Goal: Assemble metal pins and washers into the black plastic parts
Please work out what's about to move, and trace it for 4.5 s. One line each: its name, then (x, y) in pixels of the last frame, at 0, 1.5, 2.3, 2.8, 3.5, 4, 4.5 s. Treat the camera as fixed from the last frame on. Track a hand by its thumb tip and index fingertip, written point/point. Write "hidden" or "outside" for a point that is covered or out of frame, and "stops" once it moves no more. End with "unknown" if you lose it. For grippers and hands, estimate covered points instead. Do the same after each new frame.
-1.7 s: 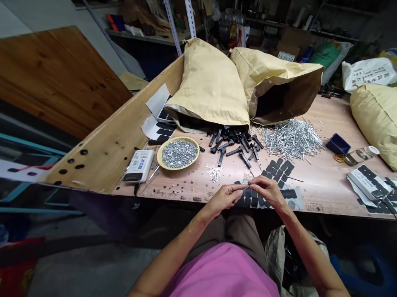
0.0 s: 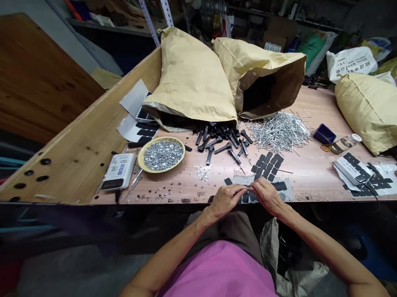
black plastic part with pin: (244, 190) (249, 188) (280, 163) (266, 178) (275, 162) (286, 170) hidden
thin metal pin: (285, 172) (285, 172) (285, 172) (285, 172) (285, 172) (285, 172) (281, 190)
left hand: (245, 190)/(250, 191) (251, 187)/(254, 190) (235, 182)/(230, 172) (225, 183)/(221, 174) (225, 185)/(222, 175) (260, 189)/(265, 186) (276, 189)/(276, 191)
right hand: (250, 188)/(249, 191) (255, 182)/(259, 189) (275, 161)/(272, 163) (269, 172)/(263, 173) (273, 164)/(271, 170) (283, 170)/(280, 172) (302, 214)/(299, 205)

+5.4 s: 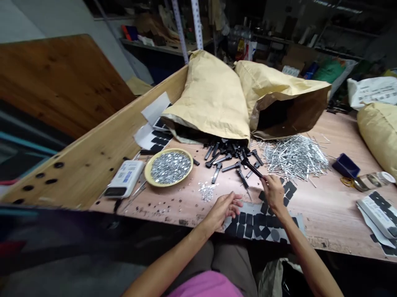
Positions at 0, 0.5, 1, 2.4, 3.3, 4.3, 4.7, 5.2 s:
black plastic part with pin: (252, 167) (209, 228) (191, 236) (220, 223) (226, 227) (225, 209) (196, 207) (198, 213)
left hand: (236, 189)/(240, 197) (221, 216)/(224, 207) (206, 207)/(211, 201) (233, 213)/(237, 212) (235, 222)/(240, 224) (229, 203)/(233, 205) (209, 195)/(210, 197) (213, 200)/(215, 199)
right hand: (261, 180)/(259, 181) (225, 199)/(218, 196) (217, 182)/(217, 185) (235, 206)/(239, 203) (240, 219)/(235, 217) (247, 201)/(244, 202) (231, 196)/(227, 194) (223, 193)/(221, 195)

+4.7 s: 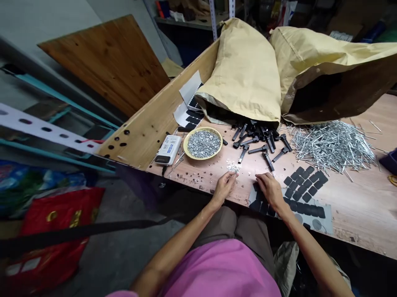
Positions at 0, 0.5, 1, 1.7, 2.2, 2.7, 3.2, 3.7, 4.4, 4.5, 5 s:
black plastic part with pin: (227, 183) (229, 189) (240, 189) (247, 195) (247, 199) (249, 200) (256, 202) (254, 204) (260, 208) (263, 210) (285, 201)
left hand: (238, 174)/(238, 177) (242, 180)/(242, 179) (250, 180)/(253, 180) (255, 188)/(258, 184) (253, 194)/(259, 189) (255, 197)/(263, 196) (261, 200)/(269, 198) (261, 200)/(268, 199) (269, 191)/(270, 187) (272, 192)/(271, 189) (288, 187)/(285, 184)
right hand: (257, 178)/(253, 177) (249, 176)/(247, 177) (251, 175)/(255, 173) (259, 185)/(262, 183) (258, 189)/(256, 187) (261, 195)/(257, 194) (268, 191)/(266, 197) (266, 192)/(265, 196) (264, 199)/(261, 198) (268, 197)/(264, 200) (294, 189)/(290, 191)

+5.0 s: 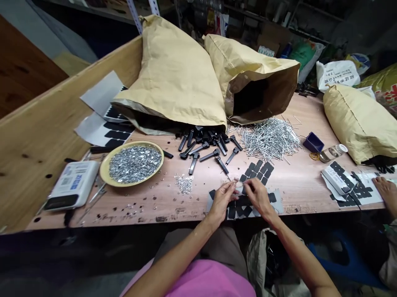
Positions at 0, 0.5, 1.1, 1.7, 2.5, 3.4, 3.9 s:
black plastic part with pin: (239, 196) (267, 168) (260, 179) (256, 186) (264, 180) hidden hidden
black plastic part with pin: (222, 164) (222, 164) (222, 164) (222, 164) (222, 164) (163, 188) hidden
black plastic part: (194, 163) (194, 163) (194, 163) (194, 163) (194, 163) (194, 163) (203, 155)
left hand: (238, 183)/(238, 180) (215, 198)/(214, 190) (217, 198)/(216, 190) (217, 198)/(215, 190) (222, 186)/(229, 182) (164, 168)/(168, 167) (158, 184)/(165, 186)
right hand: (246, 182)/(244, 185) (266, 167)/(264, 169) (262, 177)/(257, 180) (259, 178)/(255, 182) (261, 179)/(259, 184) (213, 182)/(211, 183) (205, 156)/(199, 158)

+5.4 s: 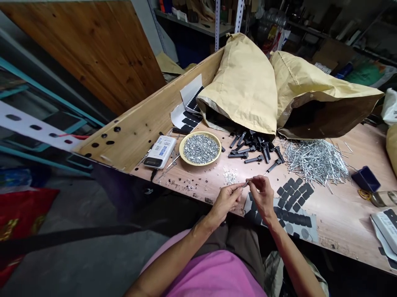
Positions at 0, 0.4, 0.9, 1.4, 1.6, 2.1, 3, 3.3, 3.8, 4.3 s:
black plastic part: (242, 191) (243, 194) (247, 198) (251, 199) (252, 199) (253, 204) (259, 209) (278, 215) (308, 196) (304, 196)
left hand: (246, 189)/(248, 184) (248, 194)/(251, 188) (250, 195)/(255, 196) (257, 199)/(257, 208) (259, 197)/(258, 200) (258, 203)/(263, 205) (266, 188)/(263, 185) (286, 193)/(282, 193) (275, 200)/(269, 190) (247, 193)/(241, 181)
right hand: (250, 183)/(252, 180) (250, 189)/(247, 185) (257, 191)/(250, 190) (261, 197)/(254, 195) (260, 195)/(254, 193) (263, 195)/(260, 206) (261, 199)/(255, 197) (279, 200)/(269, 195) (306, 193)/(302, 196) (300, 199)/(294, 200)

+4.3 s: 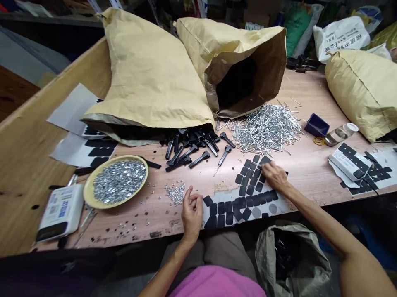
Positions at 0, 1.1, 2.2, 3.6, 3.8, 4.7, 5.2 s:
black plastic part with pin: (225, 154) (225, 154) (225, 152) (158, 217) (163, 216) (175, 215) (179, 216)
left hand: (200, 197)/(192, 186) (202, 197)/(195, 186) (201, 196)/(202, 187) (159, 203)/(175, 191) (165, 202)/(181, 190) (180, 206)/(194, 194) (182, 208)/(198, 195)
right hand: (263, 172)/(259, 176) (260, 169)/(261, 174) (224, 160)/(219, 160) (178, 183)/(178, 183) (172, 189)/(179, 186) (185, 198)/(184, 198) (191, 199)/(190, 198)

